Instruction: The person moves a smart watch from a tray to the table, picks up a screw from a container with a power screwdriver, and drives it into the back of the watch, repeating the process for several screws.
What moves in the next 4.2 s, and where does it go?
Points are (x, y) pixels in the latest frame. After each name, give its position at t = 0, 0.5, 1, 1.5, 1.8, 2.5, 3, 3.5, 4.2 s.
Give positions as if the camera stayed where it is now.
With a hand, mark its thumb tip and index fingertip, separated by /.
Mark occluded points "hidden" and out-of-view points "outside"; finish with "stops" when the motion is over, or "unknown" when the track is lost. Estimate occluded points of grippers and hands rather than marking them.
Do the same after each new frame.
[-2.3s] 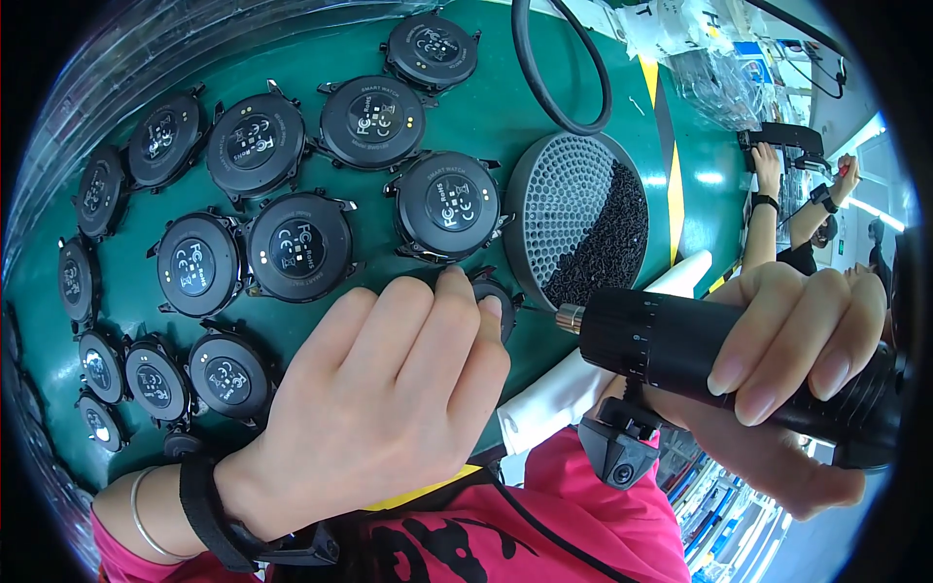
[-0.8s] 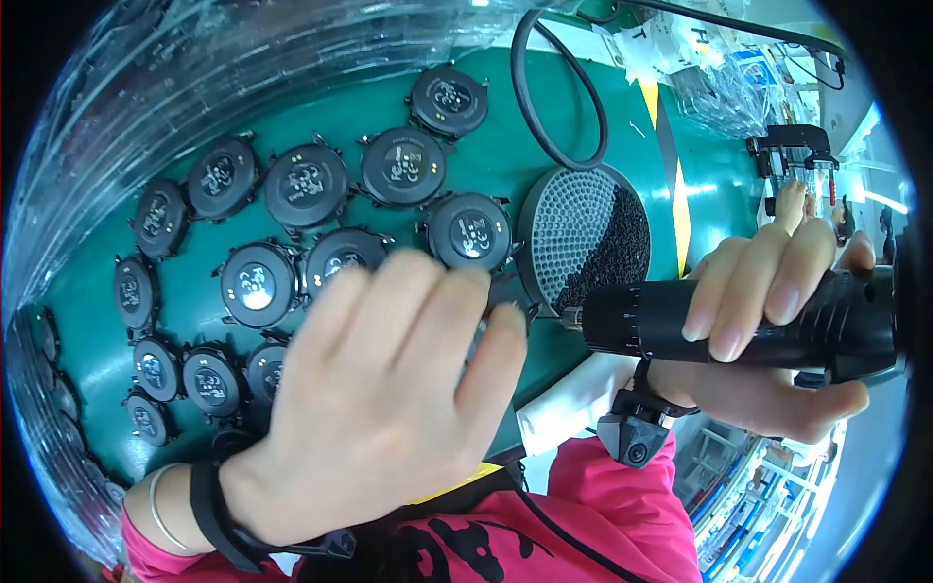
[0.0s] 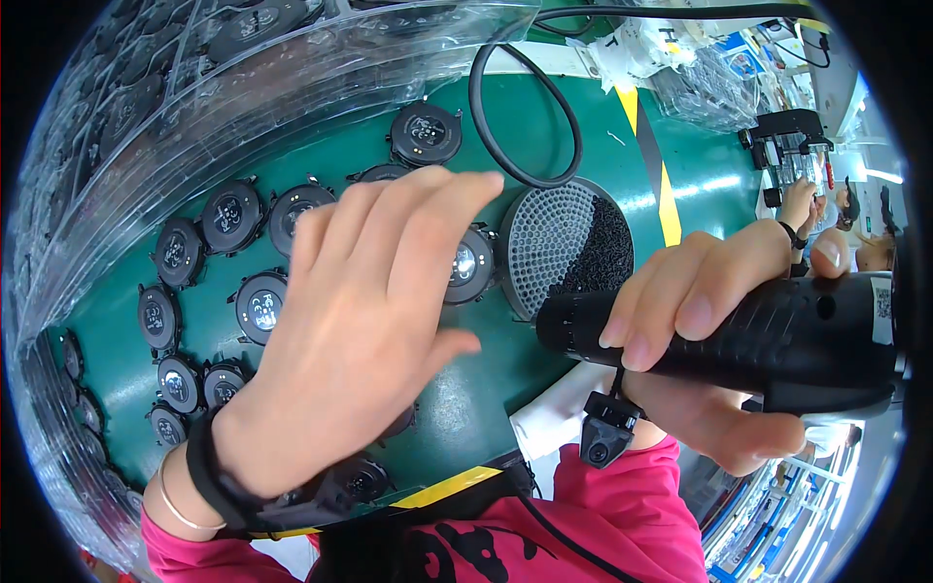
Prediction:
black power screwdriver: (722, 338) (732, 322) (722, 315) (689, 297) (689, 305) (701, 321) (715, 339) (696, 349) (724, 317)
black round smart watch: (386, 412) (422, 390) (463, 353) (474, 348) (474, 350) (479, 343) stops
left hand: (444, 339)/(483, 195) (406, 469)/(421, 416) (461, 396)/(478, 363) (459, 385)/(480, 353) (460, 386)/(477, 354) (454, 381)/(493, 349) (461, 388)/(498, 350) unknown
right hand: (750, 540)/(848, 217) (758, 523)/(838, 179) (815, 475)/(864, 183) (813, 487)/(843, 164) (797, 504)/(839, 205) (789, 517)/(824, 228) (793, 523)/(863, 299) (784, 524)/(842, 231) (813, 495)/(865, 182)

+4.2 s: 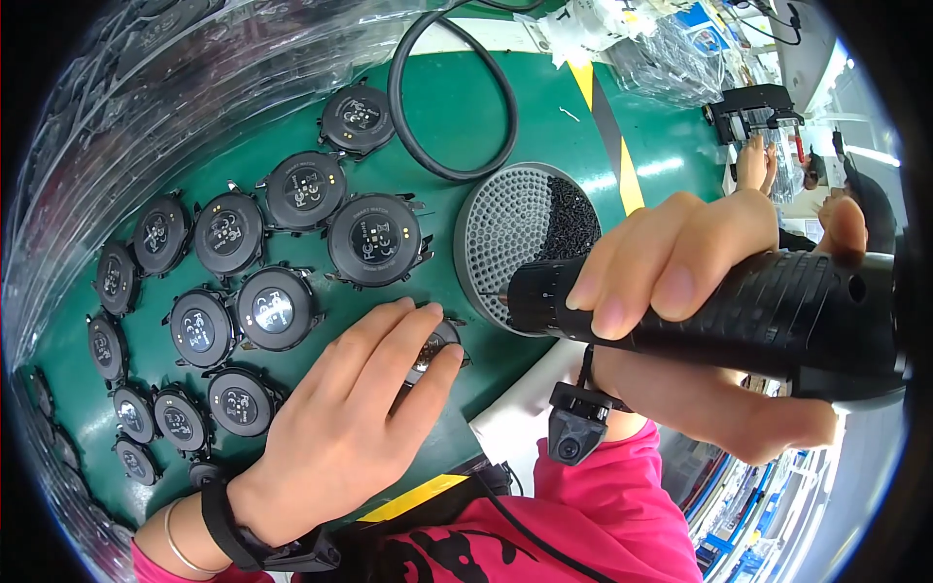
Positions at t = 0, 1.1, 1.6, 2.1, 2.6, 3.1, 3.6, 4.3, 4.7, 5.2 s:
black power screwdriver: (700, 310) (685, 348) (680, 348) (684, 346) (669, 391) (713, 303) (689, 297) (685, 348) (661, 388) (696, 288)
black round smart watch: (427, 350) (434, 340) (434, 343) (436, 340) (434, 335) (428, 327) (432, 339) (434, 333) stops
left hand: (413, 389)/(434, 352) (416, 394)/(453, 347) (419, 395)/(451, 348) (424, 390)/(450, 347) (427, 389)/(449, 346) (419, 394)/(442, 337) (407, 402)/(435, 333) (413, 392)/(443, 349) (414, 389)/(441, 347) (408, 402)/(431, 337)
right hand: (809, 506)/(862, 152) (791, 540)/(871, 190) (775, 542)/(862, 219) (784, 539)/(867, 214) (765, 542)/(856, 252) (832, 452)/(840, 209) (807, 494)/(806, 188) (786, 525)/(851, 268) (799, 506)/(827, 239) (833, 426)/(819, 181)

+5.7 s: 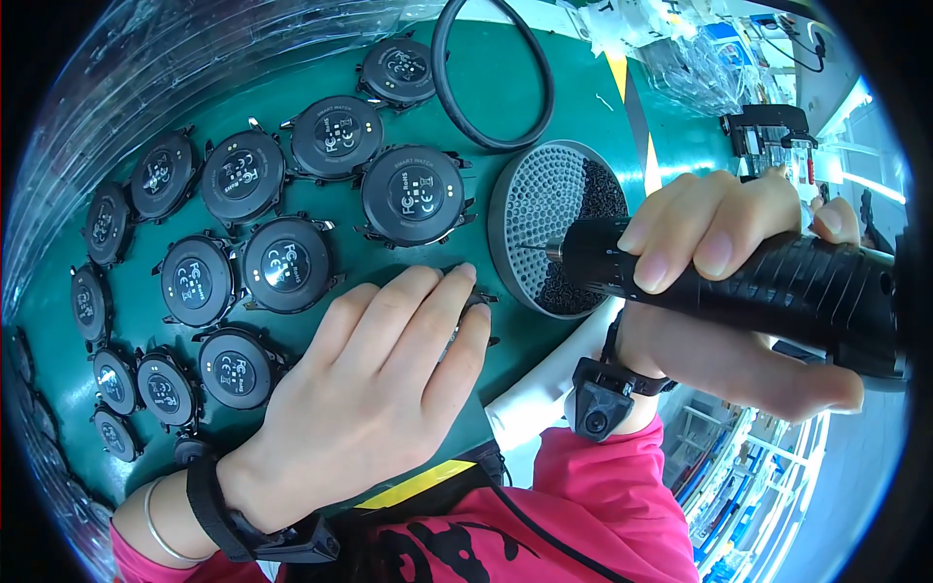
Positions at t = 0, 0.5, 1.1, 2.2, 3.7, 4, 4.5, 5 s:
black power screwdriver: (725, 283) (726, 327) (706, 372) (727, 280) (747, 297) (758, 294) (772, 296) (784, 286)
black round smart watch: (452, 313) (460, 312) (462, 311) (455, 305) (435, 218) (436, 206) stops
black round smart watch: (286, 264) (286, 264) (286, 264) (286, 264) (286, 264) (286, 264) (398, 348) (447, 332)
black round smart watch: (197, 281) (197, 281) (197, 281) (197, 281) (197, 281) (236, 291) (289, 304) (329, 292)
black round smart watch: (236, 369) (236, 369) (236, 369) (236, 369) (236, 369) (236, 369) (390, 422) hidden
black round smart watch: (165, 389) (165, 389) (165, 389) (165, 389) (165, 389) (216, 388) (295, 383) hidden
left hand: (418, 360)/(464, 318) (433, 363)/(472, 317) (435, 369)/(473, 323) (418, 375)/(464, 308) (379, 290)/(449, 182) (317, 345)/(305, 204) (374, 465)/(378, 387) (435, 375)/(446, 335)
right hand: (813, 487)/(847, 194) (821, 505)/(857, 256) (778, 564)/(874, 240) (827, 454)/(858, 225) (796, 469)/(805, 210) (771, 476)/(791, 204) (829, 438)/(836, 198) (840, 478)/(822, 168)

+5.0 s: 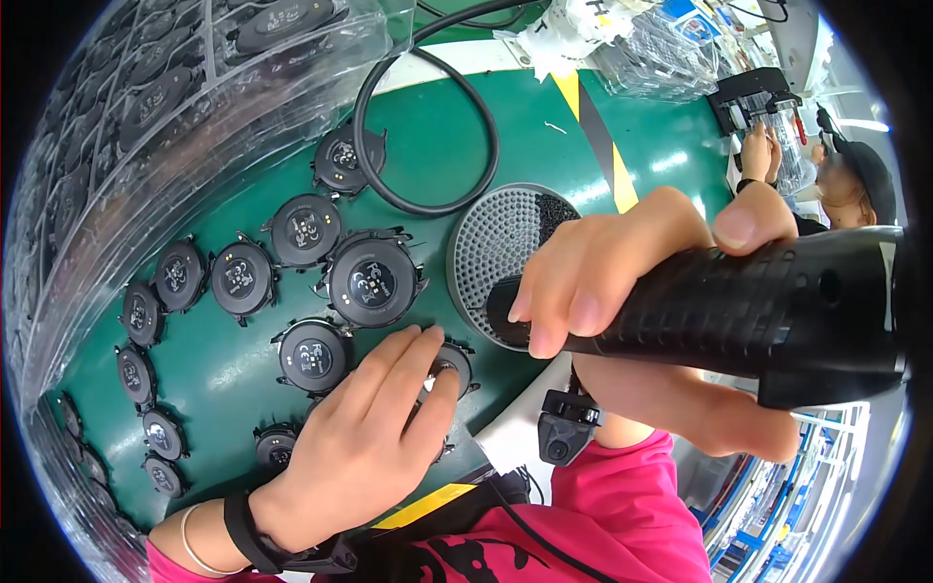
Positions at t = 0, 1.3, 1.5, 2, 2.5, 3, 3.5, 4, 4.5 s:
black power screwdriver: (700, 310) (660, 361) (656, 364) (647, 370) (614, 391) (670, 308) (670, 288) (692, 317) (635, 368)
black round smart watch: (440, 372) (452, 361) (452, 360) (453, 359) (450, 359) (445, 351) (450, 353) stops
left hand: (429, 411)/(431, 377) (444, 400)/(432, 372) (445, 398)/(433, 373) (446, 397)/(434, 372) (448, 408)/(447, 367) (442, 416)/(445, 362) (438, 426)/(440, 359) stops
right hand: (804, 510)/(741, 155) (752, 546)/(780, 275) (747, 546)/(780, 285) (741, 563)/(768, 277) (694, 581)/(731, 352) (814, 460)/(778, 226) (813, 440)/(766, 200) (827, 467)/(812, 249) (744, 571)/(790, 222)

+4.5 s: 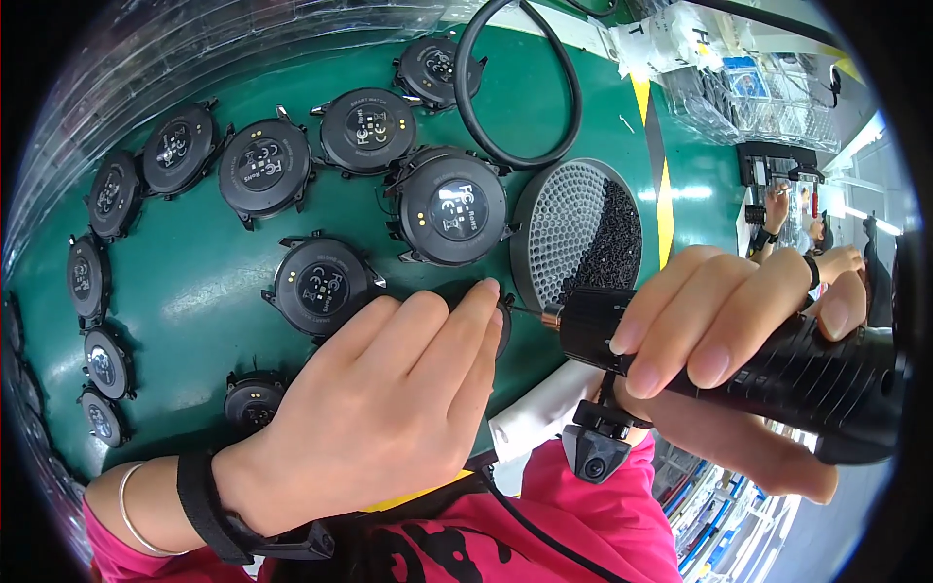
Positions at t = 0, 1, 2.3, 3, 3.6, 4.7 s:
black power screwdriver: (729, 361) (759, 347) (718, 362) (751, 294) (733, 279) (723, 337)
left hand: (440, 392)/(469, 321) (462, 375)/(479, 321) (457, 381)/(469, 323) (440, 380)/(466, 310) (436, 371)/(475, 303) (439, 367)/(471, 301)

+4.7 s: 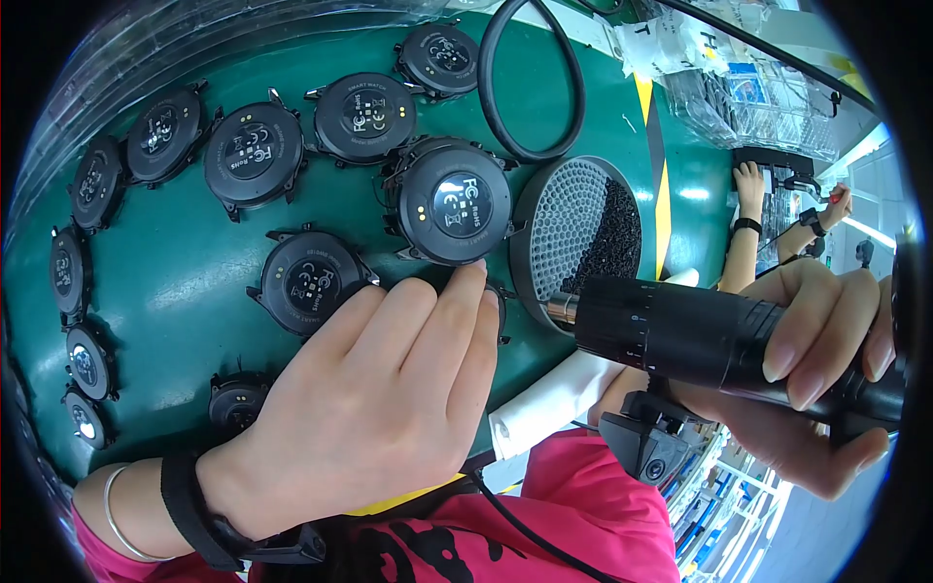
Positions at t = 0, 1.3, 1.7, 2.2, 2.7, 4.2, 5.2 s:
black power screwdriver: (729, 345) (716, 355) (720, 346) (750, 298) (730, 289) (722, 364) (721, 375)
left hand: (434, 368)/(470, 300) (436, 369)/(471, 302) (437, 373)/(471, 302) (439, 371)/(463, 304) (438, 367)/(453, 301) (436, 369)/(447, 300) (447, 375)/(464, 308)
right hand: (833, 502)/(880, 373) (844, 480)/(877, 381) (850, 468)/(877, 372) (864, 420)/(877, 314) (846, 413)/(857, 292) (818, 455)/(844, 339) (784, 511)/(830, 413)

